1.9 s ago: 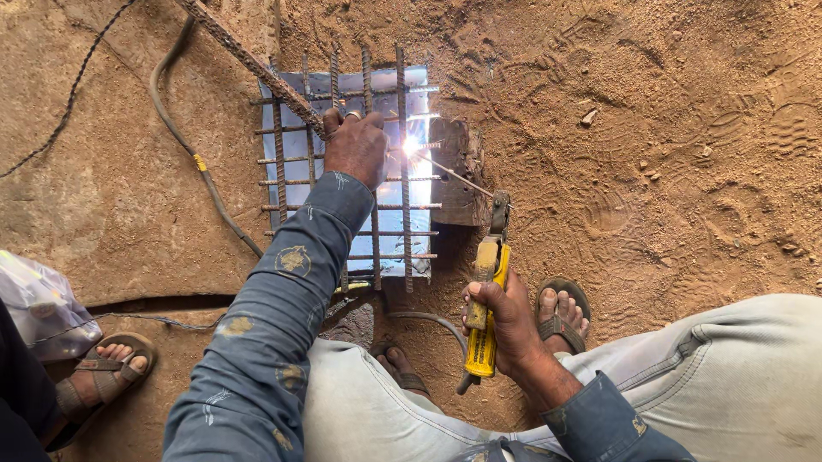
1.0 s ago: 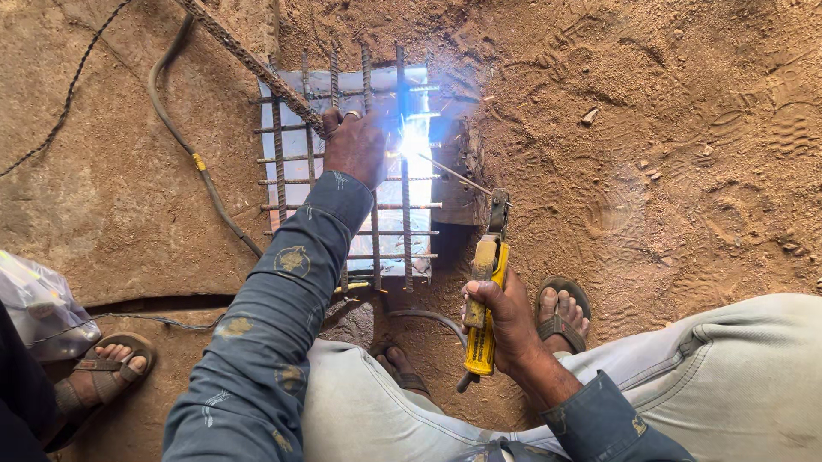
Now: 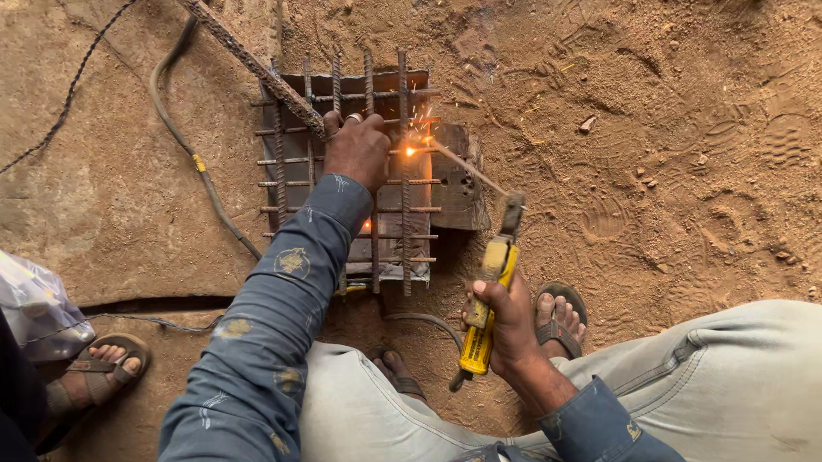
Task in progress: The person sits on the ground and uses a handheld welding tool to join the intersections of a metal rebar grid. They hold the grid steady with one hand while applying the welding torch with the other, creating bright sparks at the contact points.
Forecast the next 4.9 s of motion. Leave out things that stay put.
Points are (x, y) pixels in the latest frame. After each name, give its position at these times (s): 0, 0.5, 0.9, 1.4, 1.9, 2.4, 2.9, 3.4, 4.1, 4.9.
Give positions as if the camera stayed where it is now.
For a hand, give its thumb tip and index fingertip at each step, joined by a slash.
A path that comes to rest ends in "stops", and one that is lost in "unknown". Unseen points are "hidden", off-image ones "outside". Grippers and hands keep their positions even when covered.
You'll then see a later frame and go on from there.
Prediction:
yellow welding electrode holder: (493, 289) (510, 281) (510, 310) (502, 323) (497, 314) stops
long thick rusty metal rod: (257, 67) (265, 83) (279, 103) (280, 122) stops
left hand: (381, 154)/(382, 157) (376, 161)/(373, 156) (355, 198)/(355, 198) (355, 191)/(354, 194) (355, 190)/(355, 192) (355, 191)/(354, 192) (355, 192)/(354, 195) (354, 194)/(355, 194) (357, 193)/(358, 189) (358, 193)/(360, 188)
right hand: (482, 283)/(487, 270) (494, 278)/(500, 274) (485, 322)/(498, 304) (472, 338)/(493, 305) (467, 327)/(489, 299) (467, 328)/(486, 302) (475, 324)/(481, 304) (481, 323)/(486, 310) (479, 322)/(484, 304) (481, 321)/(483, 304)

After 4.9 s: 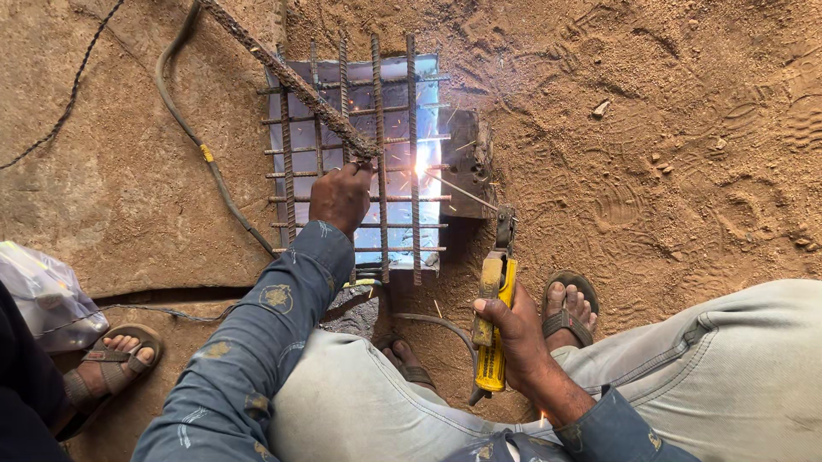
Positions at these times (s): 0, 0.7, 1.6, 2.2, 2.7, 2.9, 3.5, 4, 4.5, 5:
yellow welding electrode holder: (496, 298) (495, 296) (494, 295) (533, 327) (515, 317) (511, 317) stops
left hand: (363, 181)/(365, 177) (364, 184)/(366, 176) (362, 182)/(364, 180) (365, 179)/(361, 176) (376, 200)/(374, 197) stops
right hand: (482, 302)/(485, 287) (481, 298)/(485, 289) (481, 298)/(484, 292) (515, 332)/(523, 307) (497, 328)/(505, 309) (491, 327)/(500, 305) (493, 325)/(497, 311) (492, 324)/(495, 307) (496, 320)/(491, 300) (498, 322)/(486, 302)

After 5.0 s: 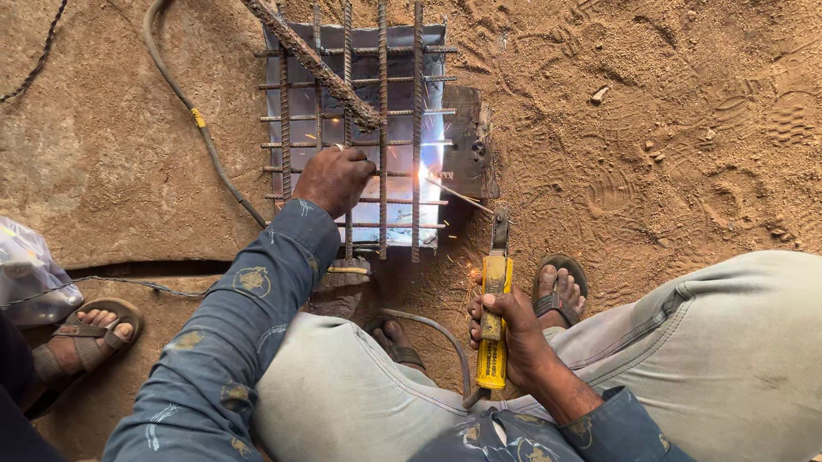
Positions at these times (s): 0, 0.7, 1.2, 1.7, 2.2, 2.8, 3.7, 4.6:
left hand: (366, 176)/(367, 172) (368, 210)/(366, 198) (367, 201)/(363, 199) stops
right hand: (489, 298)/(477, 281) (487, 294)/(476, 278) (494, 299)/(495, 284) (485, 311)/(491, 298) (484, 313)/(490, 297) (476, 309)/(482, 299) stops

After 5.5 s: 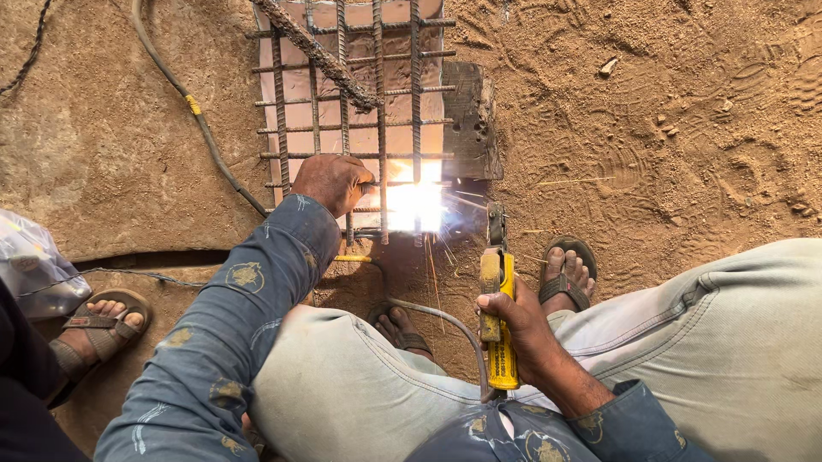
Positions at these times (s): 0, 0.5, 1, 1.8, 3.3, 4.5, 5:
yellow welding electrode holder: (498, 295) (499, 296) (514, 304) (513, 305) (508, 306) (508, 300) (511, 300)
left hand: (368, 188)/(370, 180) (370, 189)/(369, 184) (369, 213)/(369, 203) stops
right hand: (483, 299)/(487, 291) (486, 296)/(488, 290) (497, 313)/(502, 292) (495, 314)/(499, 299) (485, 316)/(494, 301) (485, 314)/(496, 291) (491, 312)/(497, 294)

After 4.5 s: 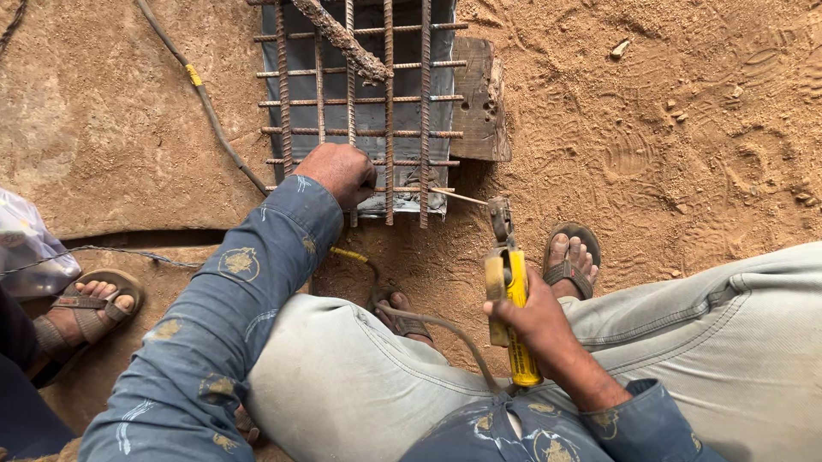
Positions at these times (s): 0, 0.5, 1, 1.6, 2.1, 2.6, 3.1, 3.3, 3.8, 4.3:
right hand: (485, 304)/(496, 281) (492, 303)/(497, 284) (489, 305)/(496, 285) (485, 305)/(494, 278) (499, 298)/(504, 290) (481, 322)/(509, 269) (492, 304)/(498, 287) stops

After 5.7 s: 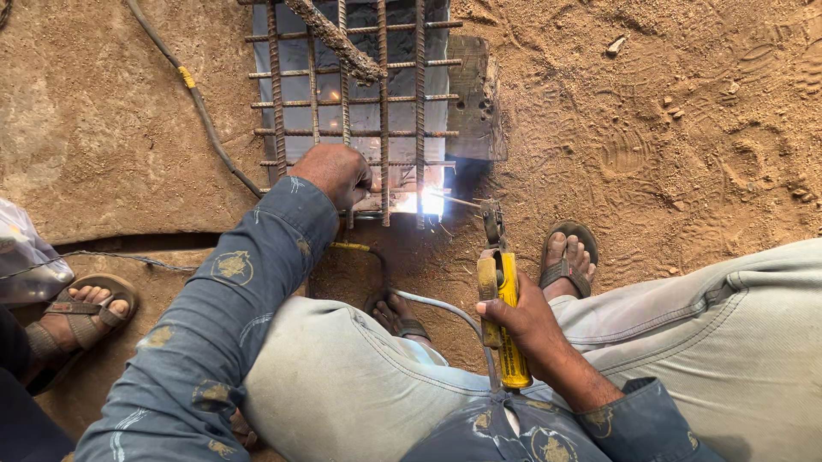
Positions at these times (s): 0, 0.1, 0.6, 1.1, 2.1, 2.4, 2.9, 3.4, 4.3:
yellow welding electrode holder: (501, 293) (501, 291) (500, 294) (501, 287) (350, 282) (351, 281) stops
left hand: (360, 193)/(365, 185) (360, 195)/(363, 185) (360, 195)/(363, 189) (164, 94)/(165, 95) (233, 182)/(199, 159) (241, 180)/(228, 173) (253, 183)/(226, 176) (249, 169)/(230, 173) (196, 109)/(214, 160)
right hand: (482, 305)/(488, 285) (483, 306)/(488, 283) (483, 307)/(487, 286) (476, 319)/(505, 268) (323, 322)/(352, 260) (323, 322)/(352, 258) (325, 316)/(359, 251) stops

